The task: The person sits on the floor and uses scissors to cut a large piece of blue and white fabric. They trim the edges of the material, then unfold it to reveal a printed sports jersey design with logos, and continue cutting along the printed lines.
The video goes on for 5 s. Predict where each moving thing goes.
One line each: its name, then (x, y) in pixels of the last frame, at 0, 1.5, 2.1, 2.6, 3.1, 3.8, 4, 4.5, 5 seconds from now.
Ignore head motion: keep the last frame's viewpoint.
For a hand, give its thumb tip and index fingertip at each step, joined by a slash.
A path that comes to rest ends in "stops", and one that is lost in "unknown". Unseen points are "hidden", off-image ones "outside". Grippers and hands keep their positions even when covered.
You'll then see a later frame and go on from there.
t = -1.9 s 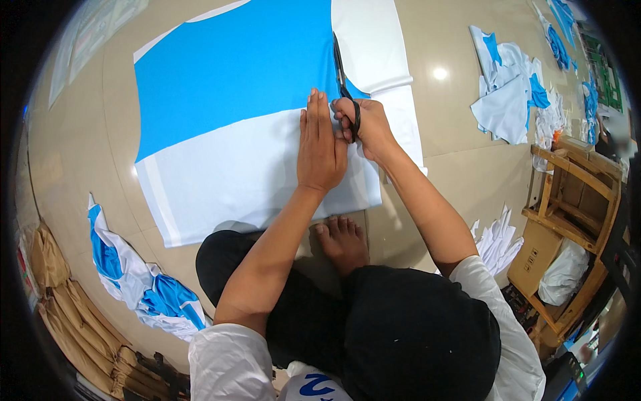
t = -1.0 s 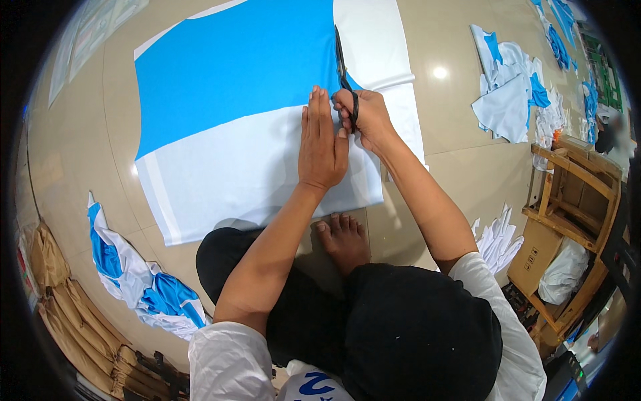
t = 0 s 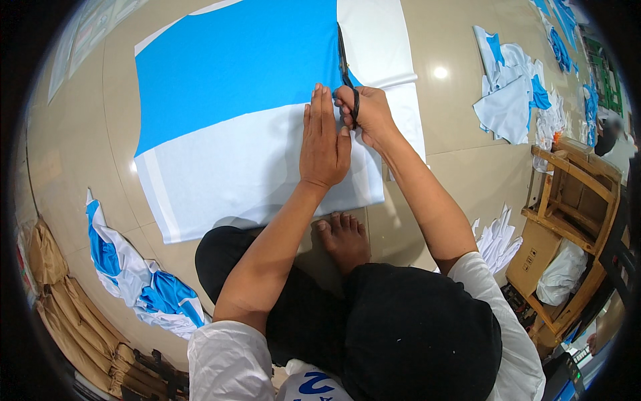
black tailor scissors: (346, 76) (344, 66) (343, 66) (342, 59) (341, 58) (340, 50) (339, 50) (339, 43) (339, 41)
right hand: (337, 93)/(343, 103) (333, 81)/(340, 90) (333, 81)/(338, 92) (332, 73)/(335, 83) (330, 72)/(334, 81) (328, 62)/(332, 71) (327, 62)/(331, 71) (326, 53)/(331, 64) (324, 52)/(329, 61)

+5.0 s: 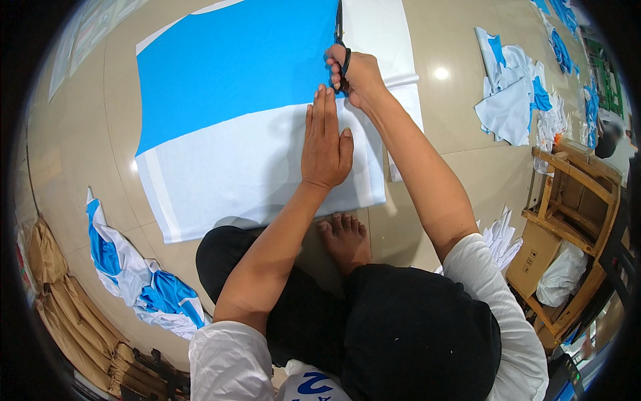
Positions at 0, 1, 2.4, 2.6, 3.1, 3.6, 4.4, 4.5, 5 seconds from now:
black tailor scissors: (340, 42) (341, 30) (439, 106) (463, 170) (470, 218) (466, 197) (453, 215) stops
blue and white jersey panel: (253, 106) (253, 105) (247, 107) (248, 105) (222, 85) (227, 80) (254, 88) (253, 84) (238, 102)
long white fabric offcut: (392, 61) (392, 61) (454, 123) (467, 178) (477, 223) stops
left hand: (344, 130)/(329, 91) (345, 130)/(330, 91) (311, 108)/(275, 82) (234, 97)/(192, 100) (203, 62)/(177, 46) (322, 75)/(309, 41) (231, 179)/(194, 136) (228, 182)/(192, 139) (235, 140)/(210, 103)
right hand: (326, 52)/(331, 62) (328, 39)/(332, 49) (433, 128)/(441, 130) (454, 189)/(460, 188) (462, 226)/(461, 229) (457, 207)/(458, 212) (445, 225)/(446, 233) stops

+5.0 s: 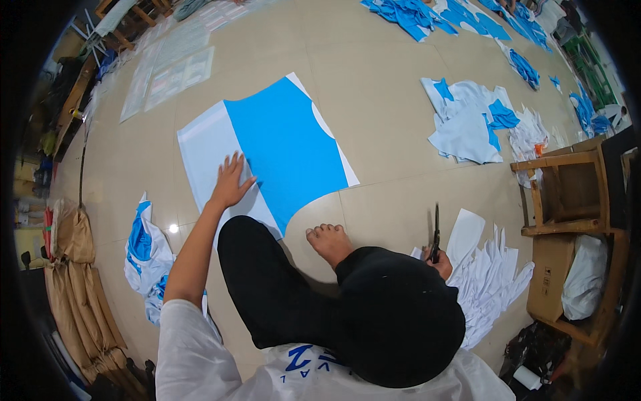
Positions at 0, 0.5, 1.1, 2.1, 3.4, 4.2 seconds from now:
black tailor scissors: (437, 237) (380, 233) (376, 226) (369, 214) stops
blue and white jersey panel: (258, 155) (262, 155) (269, 155) (274, 151) (270, 157) (270, 157)
left hand: (255, 179)/(241, 154) (322, 163)/(309, 139) (347, 193)/(344, 185) (342, 179)/(340, 170) (315, 163)/(304, 145) (316, 164)/(304, 145)
right hand: (429, 249)/(432, 257) (373, 250)/(383, 261) (373, 241)/(377, 253) (365, 228)/(370, 240) stops

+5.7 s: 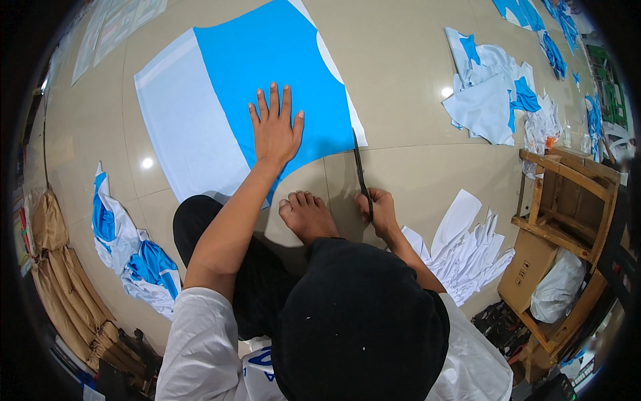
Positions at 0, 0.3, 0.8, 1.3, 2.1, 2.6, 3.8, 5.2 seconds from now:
black tailor scissors: (361, 174) (361, 175) (361, 175) (360, 167) (360, 165) (360, 160) stops
right hand: (356, 197)/(362, 207) (357, 198)/(362, 207) (357, 197)/(361, 206) (355, 190)/(360, 199) (354, 185)/(359, 196) (354, 181)/(359, 191) stops

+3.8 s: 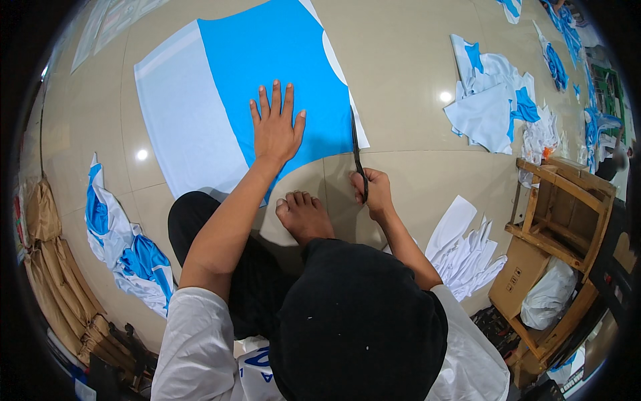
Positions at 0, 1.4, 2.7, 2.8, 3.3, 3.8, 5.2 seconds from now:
right hand: (351, 176)/(357, 187) (352, 179)/(356, 189) (353, 180)/(357, 186) (352, 179)/(357, 186) (352, 169)/(355, 178) (352, 170)/(356, 179) (350, 163)/(356, 173)

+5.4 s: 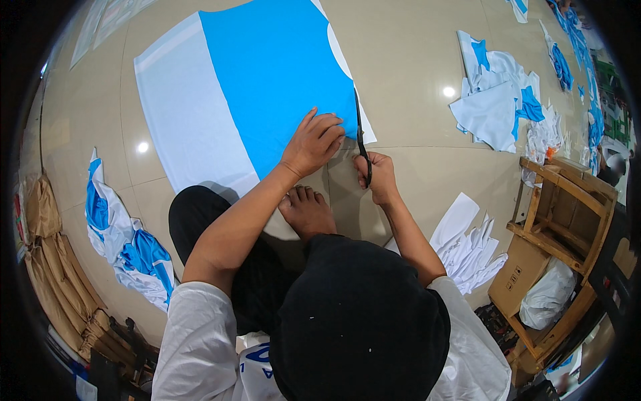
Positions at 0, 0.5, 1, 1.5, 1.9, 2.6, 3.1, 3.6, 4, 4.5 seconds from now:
black tailor scissors: (361, 139) (360, 137) (360, 132) (359, 134) (359, 127) (359, 127) (361, 129) (412, 161) (430, 187) (435, 210)
small white triangular offcut: (368, 127) (368, 127) (368, 127) (368, 127) (368, 127) (368, 127) (368, 127) (398, 135) (426, 157) (439, 182)
left hand: (339, 139)/(341, 131) (340, 139)/(341, 131) (340, 139)/(342, 131) (340, 139)/(342, 131) (340, 140)/(342, 131) (341, 140)/(342, 131) (341, 140)/(342, 132) (346, 160)/(349, 152) (272, 105)/(246, 87) (240, 90)/(217, 70)
right hand: (354, 159)/(360, 169) (354, 157)/(360, 168) (353, 152)/(358, 160) (354, 154)/(359, 162) (355, 146)/(356, 153) (353, 147)/(360, 155) (354, 147)/(360, 156) (400, 177)/(402, 188) (416, 196)/(417, 213) (421, 219)/(419, 235)

